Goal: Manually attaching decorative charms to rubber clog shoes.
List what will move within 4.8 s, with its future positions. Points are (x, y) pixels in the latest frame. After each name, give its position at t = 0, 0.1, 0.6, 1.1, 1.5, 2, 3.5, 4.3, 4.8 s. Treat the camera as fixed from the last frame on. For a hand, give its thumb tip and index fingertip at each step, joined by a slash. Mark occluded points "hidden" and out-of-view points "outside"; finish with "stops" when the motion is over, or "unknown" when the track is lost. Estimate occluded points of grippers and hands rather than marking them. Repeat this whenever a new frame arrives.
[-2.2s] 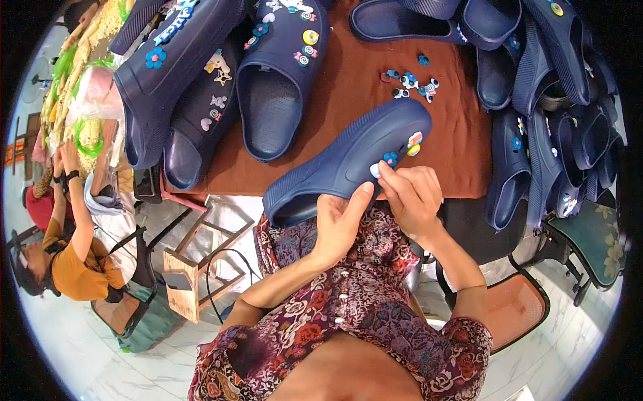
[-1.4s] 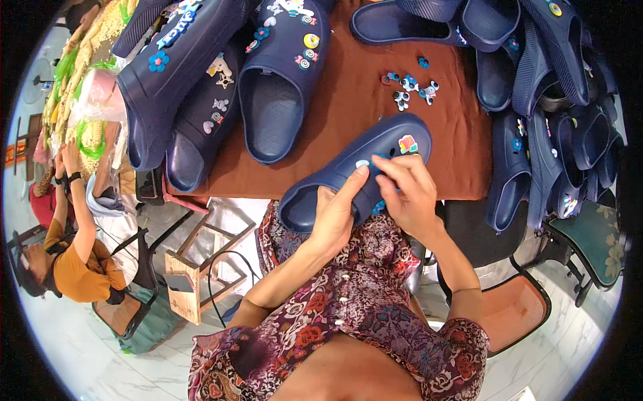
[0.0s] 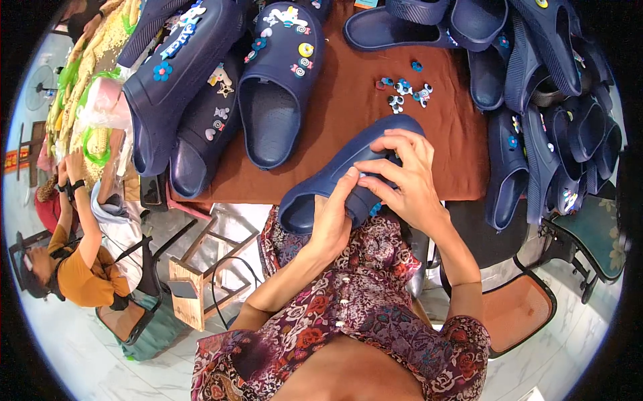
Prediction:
navy clog with charms: (352, 172) (354, 171) (354, 171) (356, 159) (348, 149) (330, 155) (328, 156) (329, 158) (330, 162)
small red charm: (380, 84) (380, 84) (380, 84) hidden hidden hidden (366, 133) (368, 135) (371, 144)
blue flower charm: hidden (374, 166) (363, 159) (353, 139) (337, 128) (324, 128) (329, 132) (330, 137) (335, 144)
left hand: (352, 171)/(355, 164) (351, 167)/(359, 164) (347, 161)/(346, 159) (331, 144)/(348, 143) (341, 153)/(348, 138) (329, 148)/(336, 134) (339, 160)/(350, 140) (342, 170)/(349, 158) (340, 179)/(351, 159)
right hand: (366, 184)/(367, 167) (379, 174)/(380, 155) (413, 146)/(417, 126) (405, 176)/(414, 153) (394, 172)/(398, 150) (427, 84)/(426, 79) (374, 136)/(371, 129) (371, 135)/(376, 133) (372, 145)/(385, 119)

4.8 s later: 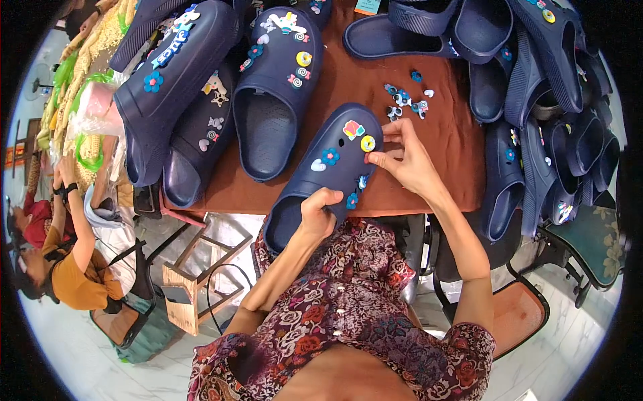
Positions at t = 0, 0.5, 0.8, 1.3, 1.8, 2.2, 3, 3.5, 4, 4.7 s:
navy clog with charms: (325, 174) (338, 182) (338, 183) (332, 185) (332, 186) (332, 187) (333, 188) (337, 191) (339, 193) (347, 193)
small red charm: (368, 158) (375, 166) (380, 169) (369, 168) (371, 170) (371, 168) hidden hidden hidden hidden
small pale round charm: hidden hidden hidden hidden hidden (397, 111) (357, 162) (364, 164) (374, 173) (383, 184)
blue flower charm: (331, 156) (336, 161) (341, 163) (331, 164) (332, 164) (333, 164) (344, 169) (351, 173) (363, 184) (371, 195)
left hand: (335, 192)/(347, 171) (337, 195)/(351, 164) (340, 196)/(354, 167) (332, 193)/(348, 166) (334, 191)/(344, 175) (335, 190)/(341, 174) (352, 200)/(353, 177) (359, 206)/(357, 181) (368, 217)/(368, 200) (368, 226)/(369, 208)
right hand: (369, 157)/(382, 130) (376, 163)/(384, 130) (387, 164)/(394, 136) (373, 174)/(381, 168) (403, 118)/(404, 112) (389, 111)/(394, 104) (362, 170)/(362, 160) (369, 166)/(370, 156) (380, 175)/(381, 165) (386, 181)/(407, 129)

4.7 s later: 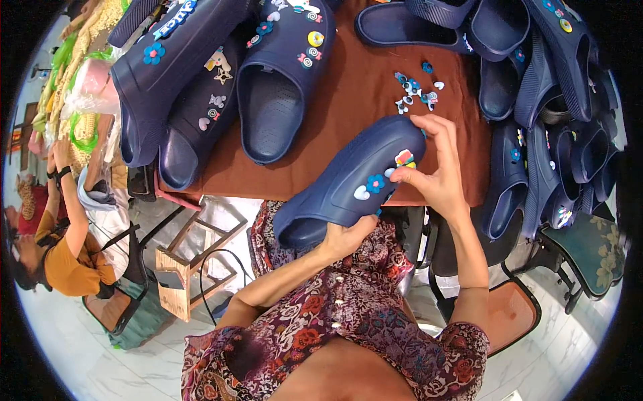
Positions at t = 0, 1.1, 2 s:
small pale round charm: (390, 173) (378, 163) (379, 161)
blue flower charm: (376, 183) (364, 173) (365, 170)
left hand: (371, 216)/(372, 197) (363, 204)/(367, 178) (371, 202)/(370, 175)
right hand: (392, 171)/(417, 119) (387, 166)/(400, 117) (379, 168)/(393, 118)

